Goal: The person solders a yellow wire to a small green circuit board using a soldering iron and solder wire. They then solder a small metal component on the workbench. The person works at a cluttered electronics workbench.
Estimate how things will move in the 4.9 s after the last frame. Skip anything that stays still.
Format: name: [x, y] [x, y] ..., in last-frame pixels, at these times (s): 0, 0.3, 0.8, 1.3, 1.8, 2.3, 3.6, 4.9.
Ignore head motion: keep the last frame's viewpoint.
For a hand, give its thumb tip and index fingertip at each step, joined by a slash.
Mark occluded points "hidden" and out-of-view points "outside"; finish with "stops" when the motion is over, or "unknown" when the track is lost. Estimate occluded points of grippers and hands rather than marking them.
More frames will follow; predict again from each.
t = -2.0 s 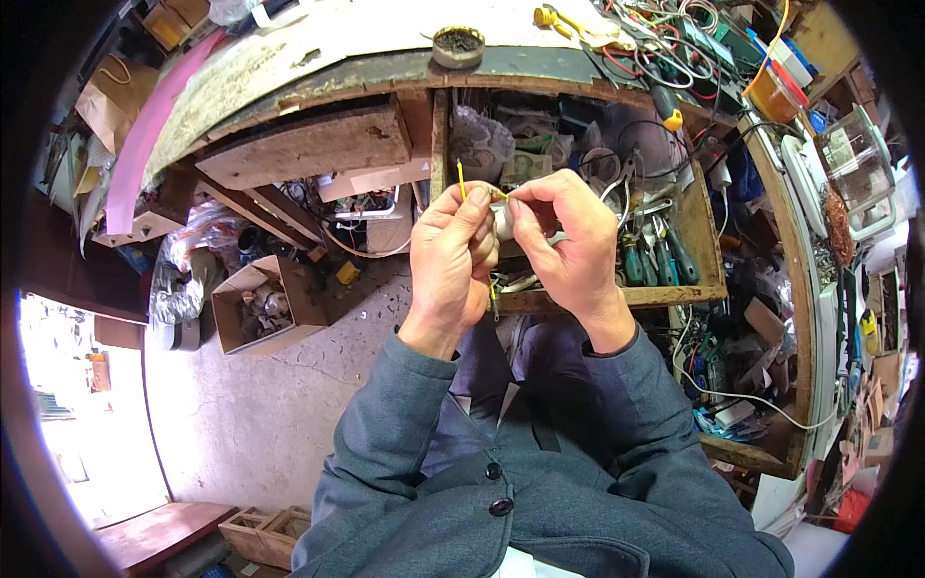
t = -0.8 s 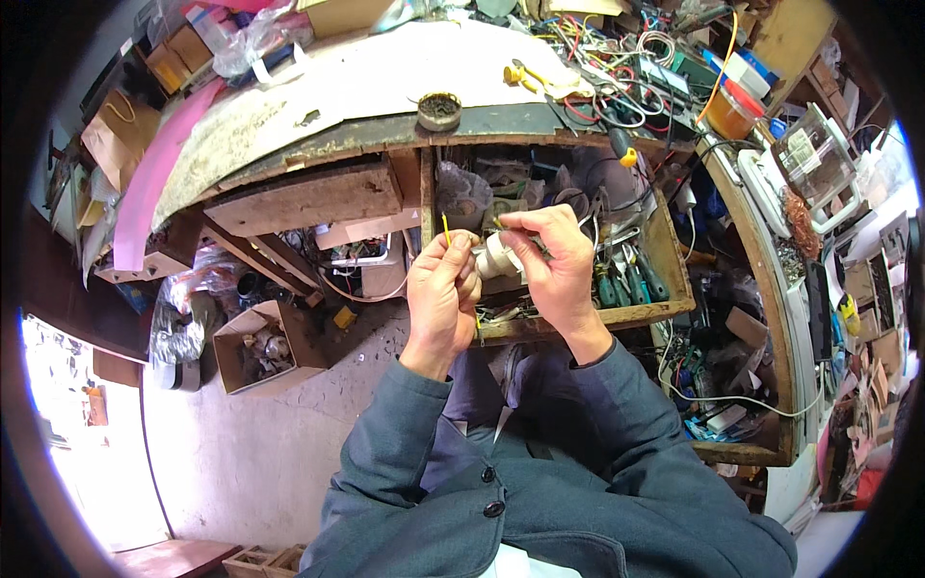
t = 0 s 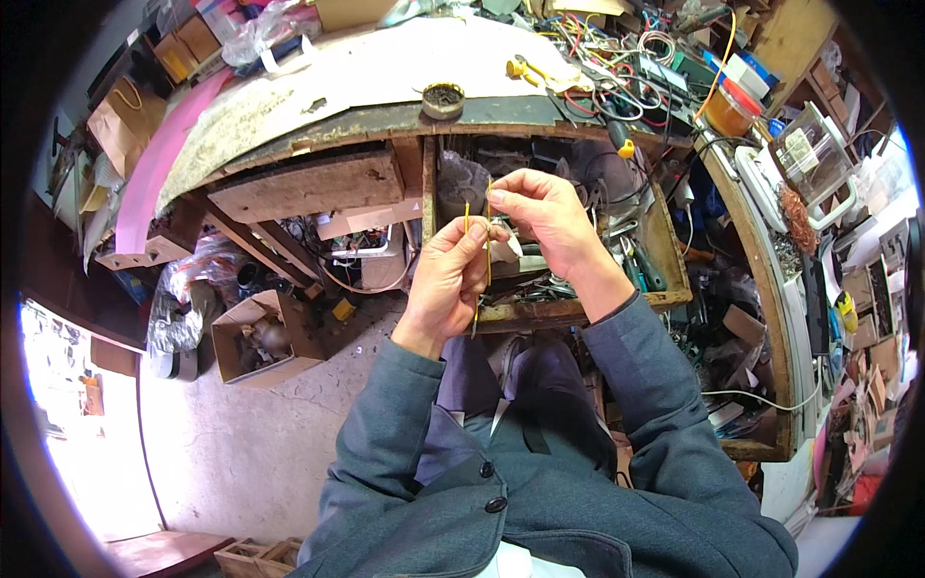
yellow wires: [477, 236] [478, 233] [471, 227] [465, 228] [470, 231] [471, 254] [516, 255] [491, 225]
left hand: [476, 221]/[491, 230] [481, 221]/[494, 232] [479, 224]/[490, 234] [463, 227]/[475, 236] [469, 228]/[481, 239] [476, 244]/[480, 253] [531, 264]/[528, 260] [499, 230]/[507, 235]
right hand: [494, 194]/[493, 191] [495, 201]/[492, 200] [492, 213]/[485, 215] [552, 227]/[546, 224] [708, 278]/[705, 281] [684, 261]/[684, 261] [666, 213]/[666, 210] [702, 286]/[724, 265]

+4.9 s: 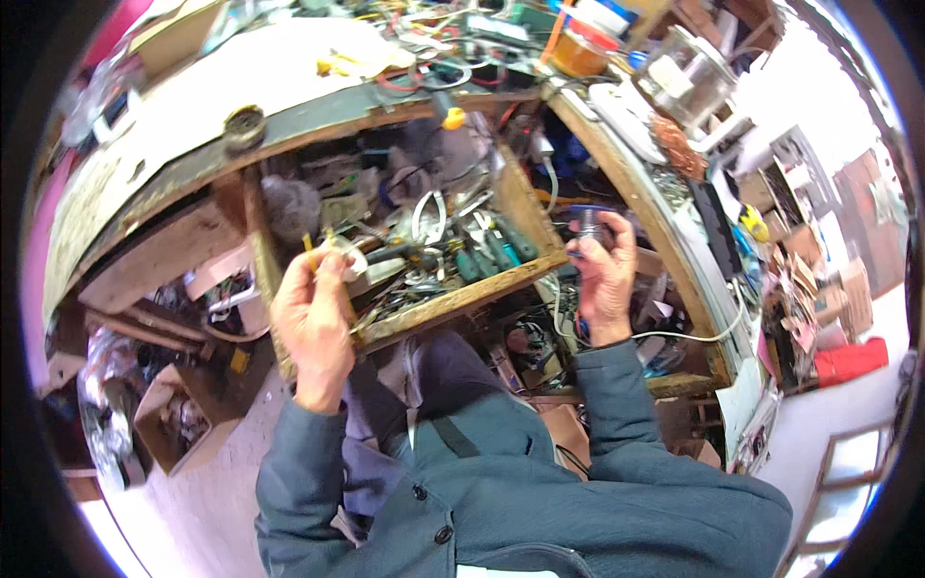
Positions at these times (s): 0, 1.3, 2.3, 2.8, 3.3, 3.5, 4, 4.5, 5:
yellow wires: [321, 249] [284, 257] [283, 261] [292, 257] [283, 264] [293, 265] [317, 269] [308, 260] [304, 254]
blue solder wire spool: [590, 231] [437, 253] [396, 280] stops
grey and orange soldering iron: hidden hidden hidden hidden outside outside outside outside [633, 129]
left hand: [329, 251]/[340, 253] [286, 249]/[299, 246] [287, 255]/[298, 251] [296, 248]/[308, 250] [287, 256]/[297, 254] [300, 261]/[309, 261] [322, 276]/[326, 279] [317, 265]/[322, 266] [313, 252]/[323, 253]
right hand: [578, 242]/[599, 213] [446, 250]/[459, 240] [484, 163]/[486, 166] [421, 183]/[429, 154] [414, 213]/[413, 221] [481, 45]/[470, 59] outside outside [688, 162]/[656, 137]

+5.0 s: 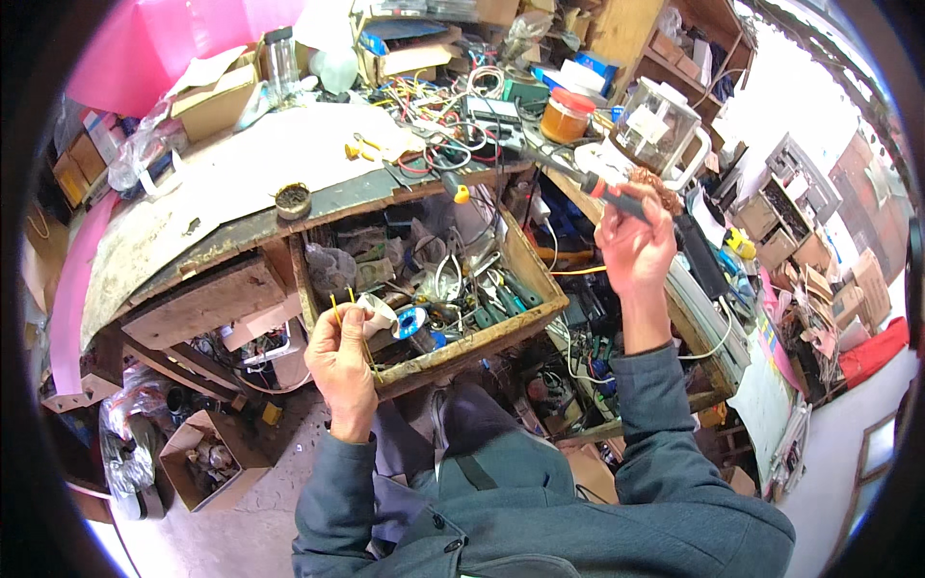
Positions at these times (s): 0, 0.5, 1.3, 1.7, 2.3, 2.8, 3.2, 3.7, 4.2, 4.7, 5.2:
yellow wires: [345, 308] [377, 307] [405, 308] [384, 274] [387, 287] [385, 286] [382, 284] [381, 283] [380, 285] [380, 286] [380, 293]
grey and orange soldering iron: [596, 186] [588, 264] [571, 313] [545, 347] [531, 297] [517, 295] [510, 295] [509, 297] [509, 297] [501, 291] [477, 290]
left hand: [353, 306]/[361, 307] [385, 305]/[393, 303] [422, 302]/[433, 304] [397, 275]/[401, 277] [399, 286]/[395, 287] [393, 286]/[387, 285] stops
right hand: [652, 202]/[621, 187] [646, 265]/[610, 251] [609, 353]/[612, 333] [582, 385]/[579, 383] [576, 291]/[578, 299] [557, 274]/[558, 288] [553, 270]/[549, 288] [551, 271]/[548, 289] [551, 272]/[548, 290] [545, 270]/[537, 281] [530, 275]/[521, 283]

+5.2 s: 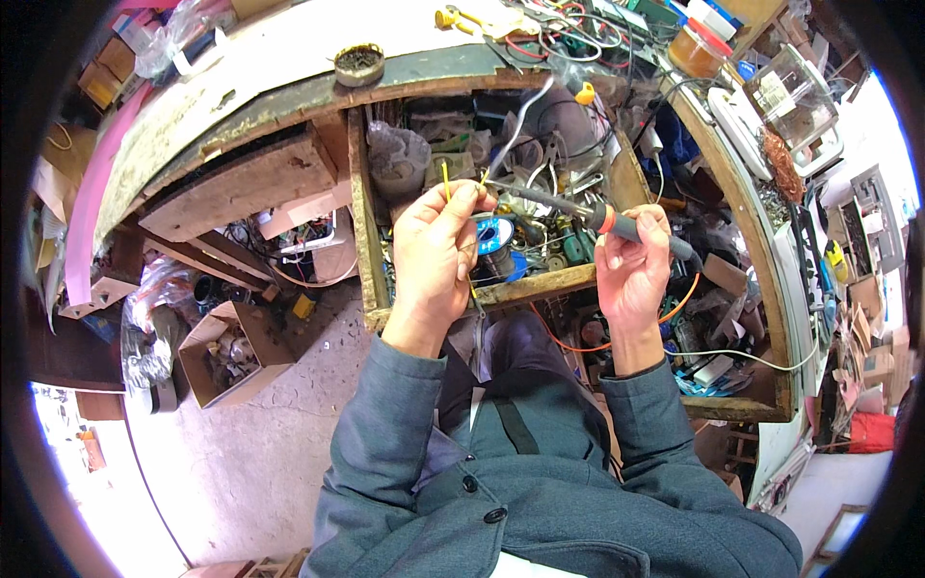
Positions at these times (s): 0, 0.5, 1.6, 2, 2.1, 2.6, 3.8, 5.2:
yellow wires: [461, 192] [463, 193] [464, 194] [465, 193] [465, 193] [464, 193] hidden [432, 247]
left hand: [464, 187]/[478, 195] [461, 185]/[478, 195] [461, 185]/[479, 194] [461, 185]/[479, 195] [460, 185]/[480, 196] [460, 184]/[478, 196] [412, 35]/[408, 32] [464, 249]/[461, 244]

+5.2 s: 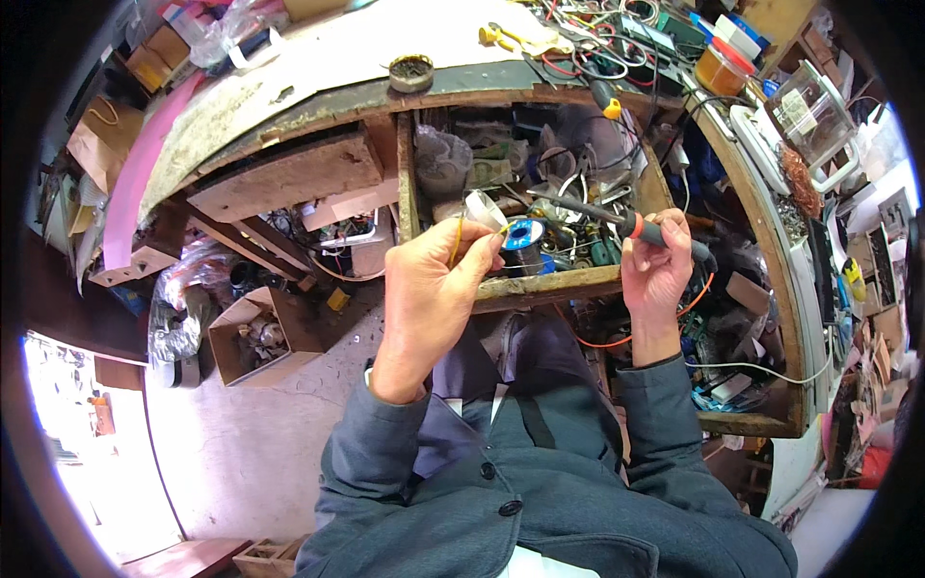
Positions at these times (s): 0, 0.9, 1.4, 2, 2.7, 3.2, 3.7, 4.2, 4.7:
grey and orange soldering iron: [630, 224] [619, 248] stops
right hand: [669, 222]/[661, 223] [660, 247]/[651, 242] stops

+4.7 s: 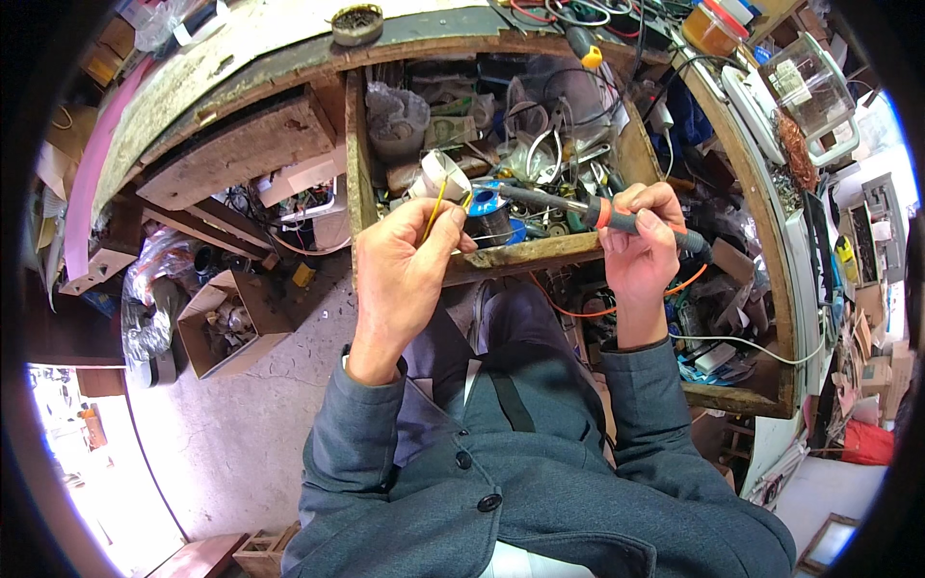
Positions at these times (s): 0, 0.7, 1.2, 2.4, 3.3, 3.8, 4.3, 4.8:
yellow wires: [441, 210] [439, 210] [436, 209] [451, 238] [427, 213] [427, 204] stops
grey and orange soldering iron: [597, 212] [596, 213] [597, 214] [602, 200] [581, 179] [559, 180] [560, 185] [559, 188]
left hand: [456, 213]/[460, 216] [458, 214]/[461, 213] [458, 215]/[458, 215] [443, 234]/[455, 233] [412, 228]/[407, 222] [418, 220]/[412, 211] stops
right hand: [645, 215]/[638, 208] [647, 215]/[635, 209] [646, 217]/[635, 208] [651, 191]/[636, 193] [632, 163]/[616, 171] [613, 164]/[603, 176] stops

